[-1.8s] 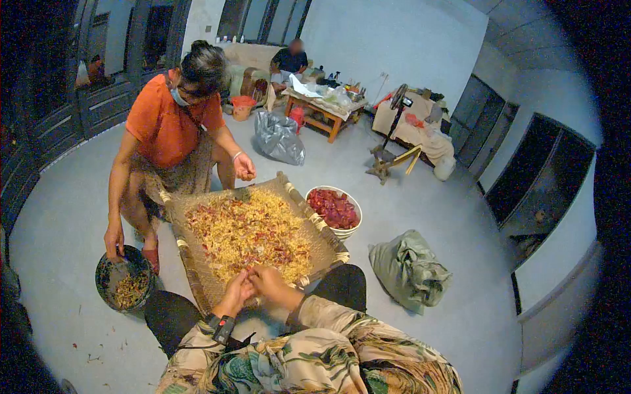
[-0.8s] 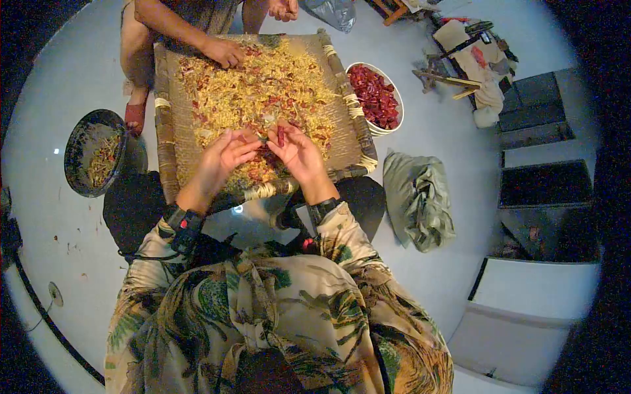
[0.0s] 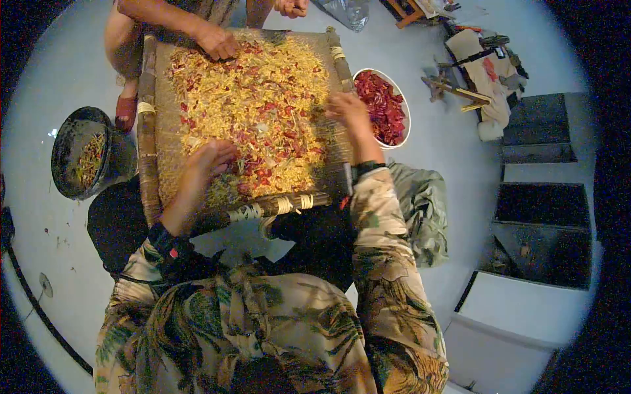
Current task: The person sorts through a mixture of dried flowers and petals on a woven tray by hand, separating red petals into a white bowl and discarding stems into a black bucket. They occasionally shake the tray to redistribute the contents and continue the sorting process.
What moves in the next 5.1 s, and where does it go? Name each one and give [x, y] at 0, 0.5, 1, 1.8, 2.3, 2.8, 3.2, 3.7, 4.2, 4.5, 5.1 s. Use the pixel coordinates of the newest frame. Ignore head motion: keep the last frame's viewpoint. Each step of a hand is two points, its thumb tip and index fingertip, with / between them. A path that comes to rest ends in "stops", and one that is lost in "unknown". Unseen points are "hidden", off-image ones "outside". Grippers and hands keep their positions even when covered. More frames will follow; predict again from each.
small dried red chili: hidden hidden hidden [240, 170] [301, 131] hidden hidden hidden hidden hidden hidden
thin pale chili stem: hidden hidden hidden hidden [236, 160] [221, 160] hidden hidden hidden hidden hidden
left hand: [214, 143]/[230, 147] [211, 143]/[230, 146] [216, 152]/[228, 155] [238, 168]/[231, 172] [219, 149]/[217, 148] [218, 161]/[215, 152] [209, 155]/[206, 143] [194, 147]/[193, 140] [230, 161]/[228, 151] [223, 152]/[223, 150] [224, 161]/[226, 161]
right hand: [333, 99]/[331, 94] [300, 109]/[304, 107] [290, 140]/[294, 137] [238, 180]/[245, 176] [315, 127]/[300, 121] [401, 111]/[388, 100] [288, 143]/[283, 138] [252, 148]/[251, 138] [239, 150]/[238, 142] [239, 147]/[238, 137] [234, 164]/[236, 169]

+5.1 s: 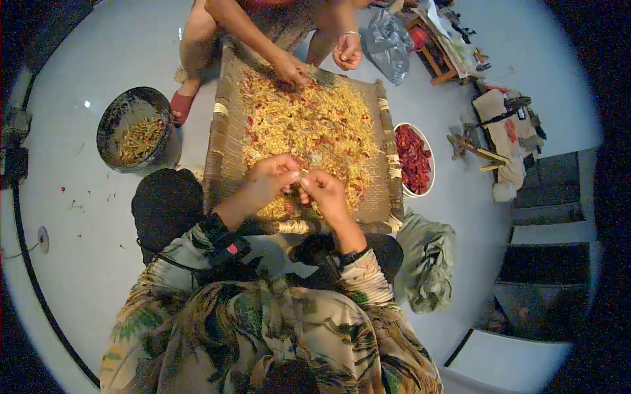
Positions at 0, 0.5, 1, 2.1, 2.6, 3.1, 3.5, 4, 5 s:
red chili scrap with stem: [301, 174] [292, 165] [283, 168] [291, 185] [281, 168] [272, 177] [306, 153] hidden hidden
left hand: [296, 175]/[296, 175] [274, 155]/[278, 152] [279, 160]/[283, 161] [286, 178]/[284, 176] [274, 168]/[274, 170] [277, 171]/[278, 176] [247, 147]/[251, 147] [242, 146]/[242, 143] [288, 178]/[288, 172]
right hand: [304, 180]/[304, 184] [310, 178]/[307, 174] [293, 169]/[296, 163] [295, 183]/[294, 186] [283, 172]/[287, 174] [267, 181]/[275, 181] [318, 149]/[315, 144] [224, 77]/[217, 74] [411, 167]/[402, 160]

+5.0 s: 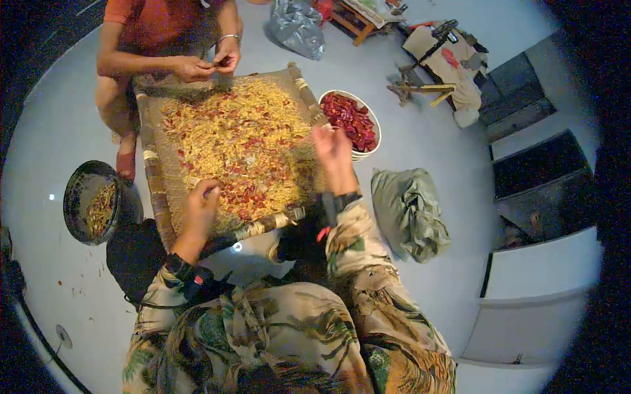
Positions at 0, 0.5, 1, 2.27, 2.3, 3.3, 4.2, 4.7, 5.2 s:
left hand: [218, 190]/[218, 184] [184, 172]/[186, 169] [172, 172]/[175, 169] [174, 174]/[178, 170] [174, 174]/[179, 170] [175, 174]/[179, 171] [178, 174]/[181, 170] [181, 173]/[184, 171] [185, 175]/[187, 172]
right hand: [336, 129]/[325, 127] [241, 169]/[240, 161] [240, 163]/[232, 147] [244, 143]/[244, 129] [244, 139]/[244, 126] [273, 177]/[262, 156] [253, 193]/[247, 184] [261, 186]/[256, 177] [244, 156]/[245, 137]

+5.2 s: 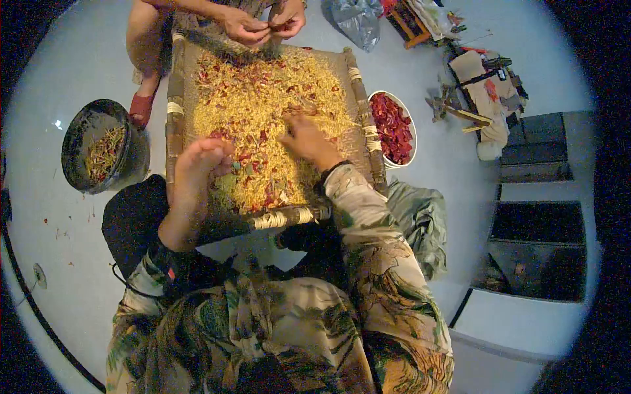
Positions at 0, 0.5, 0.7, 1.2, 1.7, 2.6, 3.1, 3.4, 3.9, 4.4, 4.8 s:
large dried red chili: hidden hidden hidden hidden hidden hidden [322, 138] [322, 138] [322, 150] [300, 155] [291, 132]
left hand: [219, 149]/[222, 145] [225, 150]/[228, 146] [226, 150]/[229, 146] [233, 152]/[238, 149] [226, 157]/[232, 155] [226, 157]/[232, 153] [226, 156]/[231, 155] [231, 160]/[236, 157] [243, 165]/[246, 164] [289, 175]/[284, 142] [292, 147]/[291, 149]
right hand: [283, 136]/[289, 115] [253, 105]/[253, 89] [303, 104]/[310, 86] [254, 119]/[258, 94] [303, 136]/[310, 119] [266, 164]/[263, 136] [307, 165]/[309, 143] [285, 175]/[279, 155] [335, 148]/[331, 135] [314, 157]/[310, 157] [302, 151]/[296, 153]

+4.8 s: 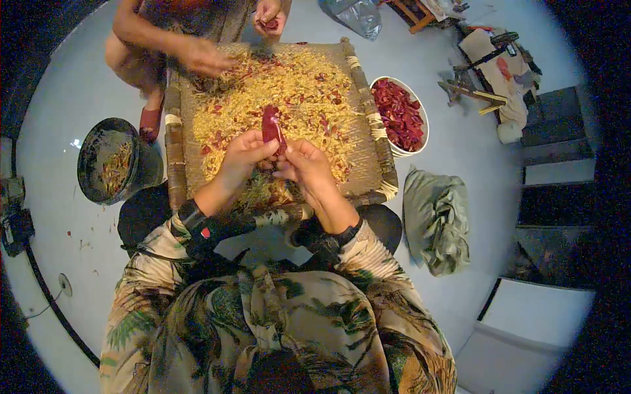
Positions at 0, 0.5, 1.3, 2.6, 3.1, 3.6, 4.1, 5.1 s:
large dried red chili: [272, 128] [257, 128] hidden [255, 169] [248, 163] [245, 164] [248, 164] [251, 172]
left hand: [276, 143]/[277, 145] [261, 137]/[265, 142] [253, 149]/[255, 150] [247, 163]/[247, 157] [238, 157]/[233, 153] [237, 151]/[236, 154] [234, 151]/[237, 154] [188, 116]/[193, 113]
right hand: [289, 146]/[284, 148] [270, 156]/[271, 160] [278, 151]/[282, 133] [262, 171]/[269, 162] [251, 169]/[260, 161] [253, 168]/[259, 165] [256, 170]/[259, 167] [269, 161]/[257, 151]

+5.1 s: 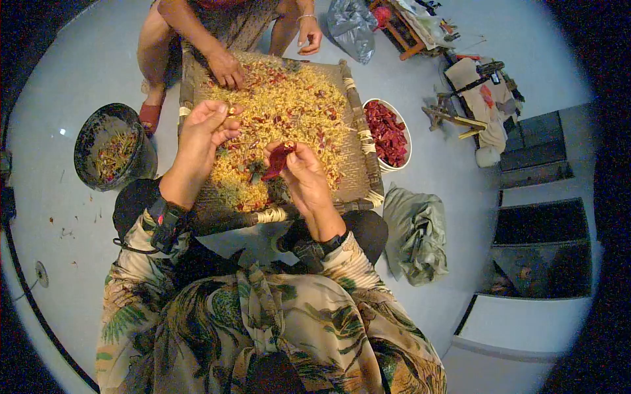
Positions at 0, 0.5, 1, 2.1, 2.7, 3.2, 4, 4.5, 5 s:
large dried red chili: [277, 161] [279, 157] [277, 165] [284, 170] [273, 182] [276, 188] [287, 176] hidden hidden
left hand: [224, 105]/[227, 104] [270, 153]/[265, 156] [271, 168]/[266, 168] [267, 159]/[265, 163] [221, 184]/[219, 188] [95, 140]/[93, 137] [257, 145]/[255, 144] [249, 144]/[243, 145] [197, 105]/[199, 106]
right hand: [293, 153]/[280, 145] [284, 156]/[279, 150] [283, 165]/[277, 160] [289, 161]/[285, 154] [275, 175]/[272, 170] [279, 175]/[274, 172] [299, 164]/[289, 163] [399, 142]/[389, 139] [255, 151]/[255, 147]

